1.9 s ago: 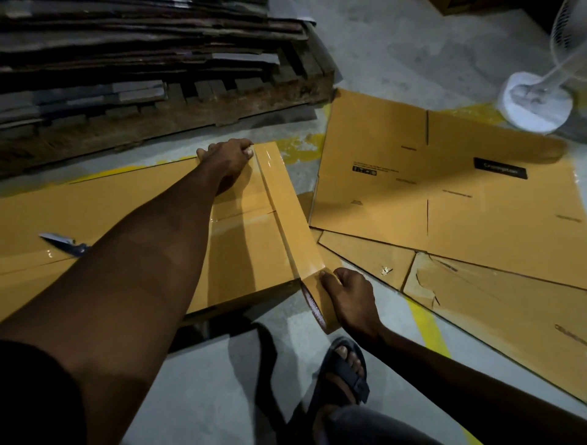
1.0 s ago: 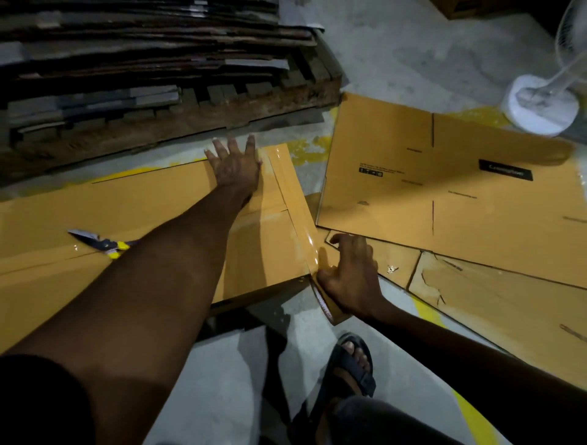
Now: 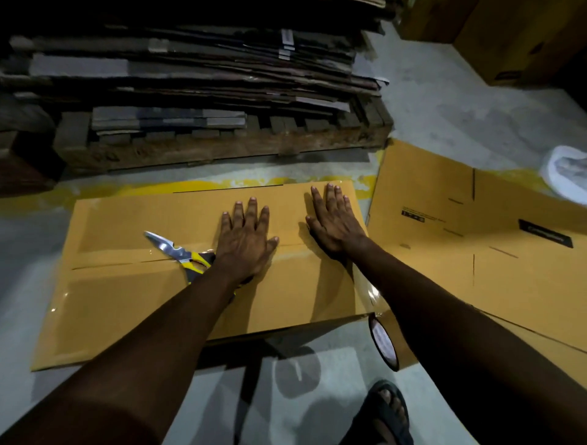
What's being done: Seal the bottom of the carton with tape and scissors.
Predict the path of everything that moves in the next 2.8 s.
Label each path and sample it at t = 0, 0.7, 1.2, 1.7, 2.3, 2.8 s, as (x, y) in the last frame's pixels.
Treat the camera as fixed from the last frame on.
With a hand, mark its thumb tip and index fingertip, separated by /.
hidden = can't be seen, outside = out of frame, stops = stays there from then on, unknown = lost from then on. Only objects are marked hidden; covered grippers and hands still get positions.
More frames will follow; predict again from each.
yellow and black scissors: (186, 258) (186, 258) (189, 272) (299, 278) (423, 248) (362, 245)
left hand: (275, 234)/(263, 203) (272, 236)/(262, 210) (197, 286)/(169, 265) (298, 292)/(297, 281) (364, 319)/(365, 311) (418, 360)/(397, 342)
right hand: (309, 216)/(318, 187) (327, 293)/(341, 259) (231, 296)/(242, 267) (306, 288)/(307, 277) (420, 261)/(420, 252) (359, 274)/(366, 242)

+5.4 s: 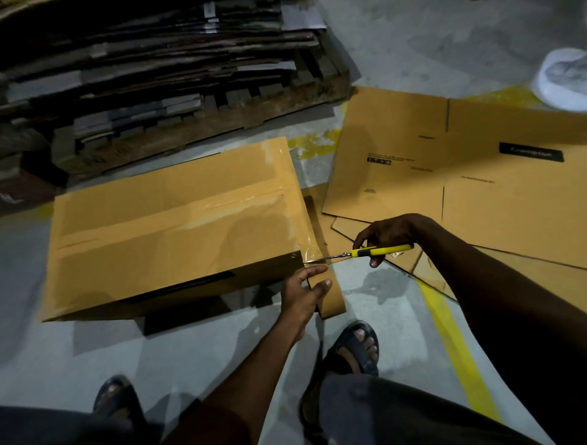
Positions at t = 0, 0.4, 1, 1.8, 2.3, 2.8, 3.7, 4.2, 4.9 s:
brown packing tape roll: (327, 295) (327, 296) (315, 314) (209, 287) (197, 263) (206, 263) (202, 252) (188, 239) (190, 235)
yellow and black scissors: hidden hidden (367, 261) (281, 211) (233, 222) (241, 231) stops
left hand: (328, 281)/(327, 267) (329, 281)/(328, 268) (324, 306)/(309, 283) (215, 275)/(213, 255) (204, 245)/(201, 230) (213, 247)/(211, 233) (206, 230)/(202, 218) (192, 217)/(187, 203) (190, 207)/(186, 193)

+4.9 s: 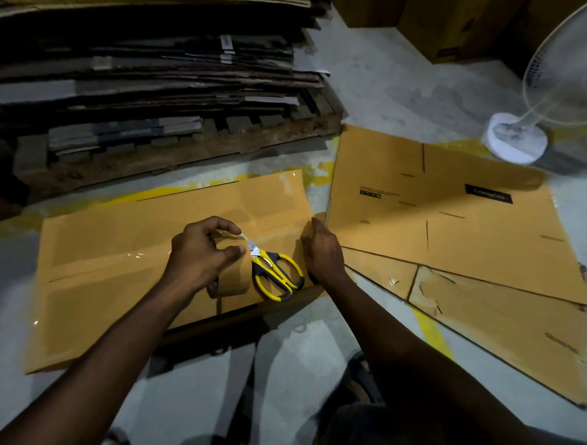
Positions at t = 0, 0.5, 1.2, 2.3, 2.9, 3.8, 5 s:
brown packing tape roll: (229, 271) (202, 244) (196, 246) (201, 247) (217, 254) (234, 269) (231, 267)
left hand: (242, 243)/(240, 229) (213, 217)/(208, 204) (205, 223)/(199, 210) (212, 225)/(206, 210) (230, 229)/(224, 216) (249, 243)/(247, 228) (245, 242)/(242, 224)
right hand: (307, 233)/(314, 222) (283, 191)/(298, 185) (288, 172)/(305, 175) (285, 173)/(298, 178) (299, 196)/(311, 212) (325, 263)/(334, 279) (324, 285)/(330, 276)

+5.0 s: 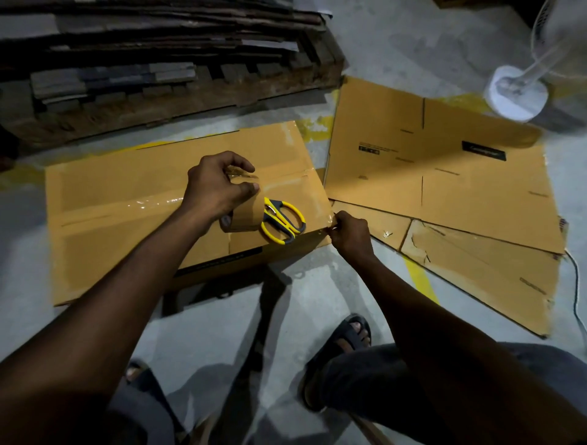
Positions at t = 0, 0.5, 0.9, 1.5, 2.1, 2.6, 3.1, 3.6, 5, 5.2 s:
brown packing tape roll: (243, 207) (241, 206) (232, 206) (232, 224) (260, 234) (255, 234) (252, 246) (248, 236) (382, 268) (381, 269)
yellow and black scissors: (275, 216) (275, 216) (275, 216) (280, 202) (324, 216) (316, 219) (297, 232) (297, 227) (422, 291) (422, 291)
left hand: (256, 184)/(253, 167) (252, 182)/(248, 165) (244, 182)/(240, 165) (227, 205)/(233, 165) (264, 229)/(277, 184) (259, 229)/(269, 188) (250, 243)/(257, 216) (247, 233)/(243, 194) (391, 270)/(390, 266) (393, 273)/(390, 269)
right hand: (326, 232)/(331, 224) (328, 231)/(335, 227) (350, 216)/(345, 197) (270, 228)/(289, 199) (343, 242)/(325, 212) (333, 241)/(312, 212) (313, 251)/(301, 226) (309, 247)/(300, 217) (403, 266)/(402, 256) (403, 265)/(402, 255)

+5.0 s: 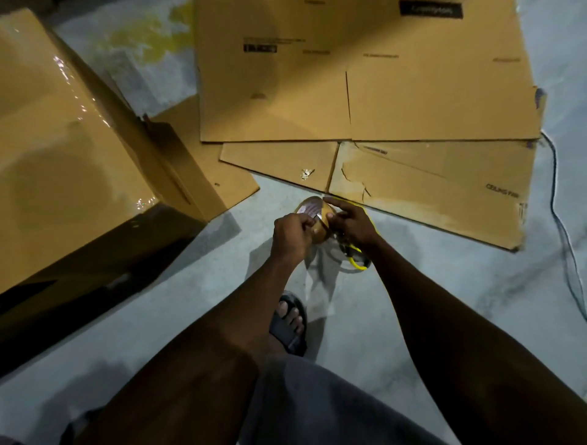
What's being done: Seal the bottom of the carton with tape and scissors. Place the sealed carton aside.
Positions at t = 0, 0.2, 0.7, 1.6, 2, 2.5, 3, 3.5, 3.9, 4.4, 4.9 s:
brown cardboard carton: (60, 184) (60, 184) (60, 184) (105, 192) (50, 190) (13, 160) (89, 200) (41, 167) (64, 198) (51, 199) (61, 197)
left hand: (310, 230)/(311, 223) (313, 232)/(312, 227) (295, 220)/(290, 202) outside outside unknown
right hand: (327, 218)/(326, 202) (327, 217)/(325, 202) (320, 183)/(325, 168) (5, 124)/(55, 75) outside outside/(35, 147) outside/(56, 137) (71, 112)/(64, 164) (11, 71)/(53, 127) outside outside/(21, 196)

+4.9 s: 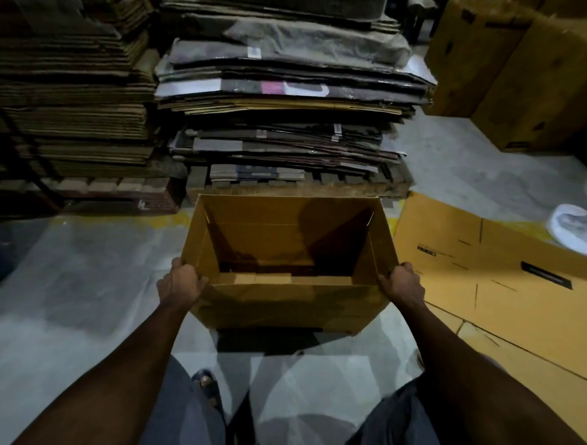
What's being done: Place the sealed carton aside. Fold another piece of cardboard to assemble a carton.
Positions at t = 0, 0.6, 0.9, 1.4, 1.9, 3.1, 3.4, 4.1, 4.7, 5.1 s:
brown cardboard carton: (291, 268) (290, 267) (289, 268) (288, 265) (286, 265) (213, 251) (122, 244) (96, 241) hidden hidden
left hand: (206, 274)/(195, 275) (235, 335)/(238, 295) (228, 286)/(225, 273) (238, 281)/(238, 248) (243, 286)/(242, 262) (180, 278)/(189, 247) (127, 276)/(123, 251) (194, 252)/(188, 226) (421, 267)/(413, 250) (401, 273)/(387, 270)
right hand: (378, 277)/(387, 278) (342, 321)/(344, 292) (354, 294)/(356, 273) (340, 282)/(351, 250) (327, 227)/(338, 204) (269, 245)/(271, 234) (184, 244)/(184, 233) (225, 238)/(226, 217) (439, 283)/(449, 267) (431, 309)/(438, 293)

